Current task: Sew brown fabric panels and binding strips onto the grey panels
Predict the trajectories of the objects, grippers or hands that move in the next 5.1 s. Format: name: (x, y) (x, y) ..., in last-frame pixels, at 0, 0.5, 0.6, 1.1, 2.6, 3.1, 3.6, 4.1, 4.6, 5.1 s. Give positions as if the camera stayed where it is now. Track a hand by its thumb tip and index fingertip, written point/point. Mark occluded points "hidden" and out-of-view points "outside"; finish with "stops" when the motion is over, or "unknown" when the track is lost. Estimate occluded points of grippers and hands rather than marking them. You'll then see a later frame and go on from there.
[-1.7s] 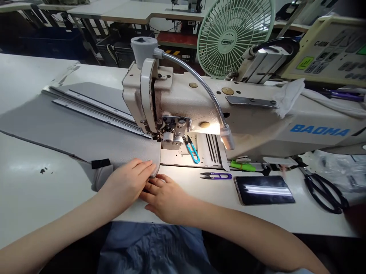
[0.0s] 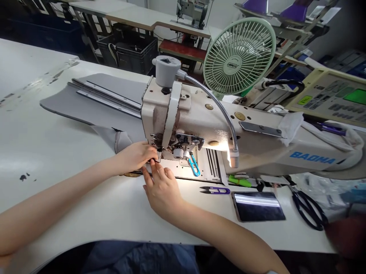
grey panel with white strips and sewn-on brown fabric: (106, 110) (110, 104) (110, 103) (106, 104) (75, 141) (18, 172) (66, 190) (86, 174) (89, 166) (80, 169)
left hand: (150, 157)/(155, 161) (152, 151)/(155, 157) (153, 150)/(155, 156) (153, 148)/(154, 152) (27, 207)/(39, 188) unknown
right hand: (142, 184)/(145, 166) (146, 176)/(145, 162) (148, 174)/(146, 162) (149, 174)/(145, 162) (150, 177)/(137, 166) (126, 181)/(127, 180) (145, 183)/(145, 182) (156, 174)/(154, 174) (199, 153)/(203, 149) (198, 154)/(204, 152)

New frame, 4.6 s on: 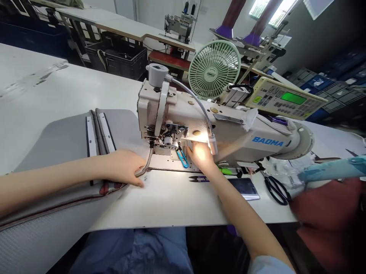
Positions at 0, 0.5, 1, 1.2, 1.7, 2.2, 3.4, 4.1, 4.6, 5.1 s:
grey panel with white strips and sewn-on brown fabric: (86, 156) (77, 159) (72, 158) (73, 157) (79, 155) (91, 154) (83, 157) (82, 156) (83, 158) (83, 154)
white binding strip with black edge: hidden (199, 155) (204, 190) (205, 218) (144, 223) (141, 219) (141, 218) (139, 218) (137, 214) (137, 209)
left hand: (142, 181)/(133, 173) (138, 179)/(132, 175) (137, 177)/(131, 176) (138, 177)/(133, 176) (138, 170)/(135, 171) (141, 168)/(136, 169) (145, 169)/(137, 172) (143, 164)/(140, 165) (147, 158)/(144, 159) (135, 163)/(142, 161)
right hand: (188, 147)/(190, 144) (187, 148)/(191, 147) (206, 190)/(205, 194) (210, 251)/(213, 257) (149, 192)/(144, 183) (143, 183)/(139, 174) (145, 181)/(141, 174) (145, 181)/(140, 173) (146, 175)/(142, 166) (139, 185)/(142, 170)

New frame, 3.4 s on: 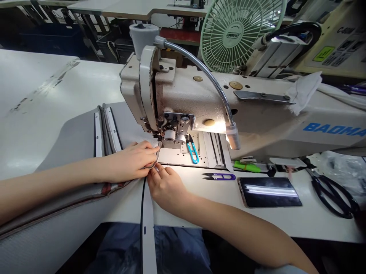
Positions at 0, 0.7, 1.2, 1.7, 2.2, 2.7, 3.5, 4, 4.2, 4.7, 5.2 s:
grey panel with white strips and sewn-on brown fabric: (86, 155) (86, 154) (88, 155) (86, 152) (85, 151) (83, 154) (88, 151) (88, 142) (94, 139) (95, 127) (100, 122)
white binding strip with black edge: (148, 217) (146, 217) (146, 212) (145, 206) (151, 193) (152, 196) (148, 187) (152, 168) (154, 166) (157, 156) hidden
left hand: (151, 166)/(143, 169) (149, 160)/(145, 162) (154, 153)/(150, 155) (140, 159)/(149, 157) (155, 153)/(152, 154) (152, 156)/(152, 156) (149, 167)/(155, 163) (144, 174)/(154, 157) (146, 170)/(155, 157) (151, 163)/(157, 152) (148, 157)/(156, 150)
right hand: (152, 178)/(149, 170) (152, 178)/(148, 168) (154, 172)/(150, 162) (147, 181)/(150, 165) (150, 173)/(152, 163) (147, 187)/(146, 172) (145, 187)/(150, 177) (144, 199)/(148, 185) (140, 204)/(149, 185) (152, 182)/(152, 178) (155, 171)/(152, 168)

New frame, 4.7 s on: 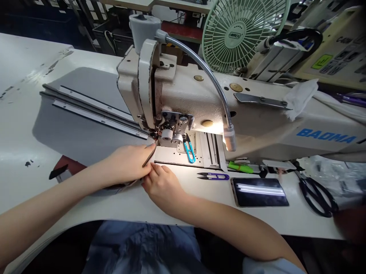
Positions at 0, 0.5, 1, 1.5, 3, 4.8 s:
grey panel with white strips and sewn-on brown fabric: (89, 122) (94, 117) (95, 109) (98, 98) (110, 93) (59, 207)
left hand: (147, 161)/(154, 150) (144, 155)/(152, 148) (144, 151)/(150, 154) (147, 145)/(152, 146) (140, 122)/(141, 110) outside
right hand: (147, 180)/(147, 175) (150, 169)/(148, 166) (155, 159)/(152, 159) (156, 155)/(150, 149) (157, 153)/(149, 149) (146, 178)/(144, 153)

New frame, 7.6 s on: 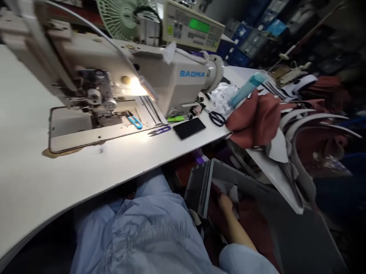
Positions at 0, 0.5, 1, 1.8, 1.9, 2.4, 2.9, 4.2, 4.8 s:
brown fabric panel: (216, 202) (214, 180) (54, 270) (38, 203) (39, 200) outside outside (16, 242) (68, 202)
right hand: (219, 186)/(221, 187) (214, 195)/(217, 187) (70, 266)/outside (46, 179)/(17, 173) (42, 178)/(11, 171) (10, 147)/outside (10, 142)/outside (46, 155)/(21, 149) (101, 156)/(80, 153)

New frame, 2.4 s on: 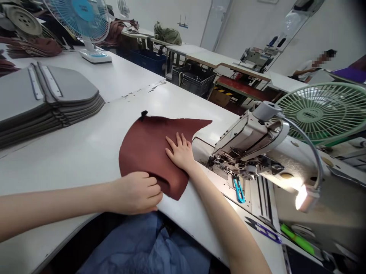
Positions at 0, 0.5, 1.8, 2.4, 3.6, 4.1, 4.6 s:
brown fabric panel: (156, 151) (158, 144) (129, 207) (160, 219) (169, 218) (171, 221) (171, 225)
grey panel with two white strips: (39, 85) (39, 85) hidden (171, 156) (180, 154) stops
left hand: (158, 191)/(161, 185) (153, 174)/(162, 175) unknown
right hand: (167, 149)/(167, 137) (168, 147)/(168, 135) (173, 168)/(169, 155) (193, 200)/(186, 184) (197, 201)/(189, 186) (200, 203)/(192, 188) (200, 202)/(192, 187)

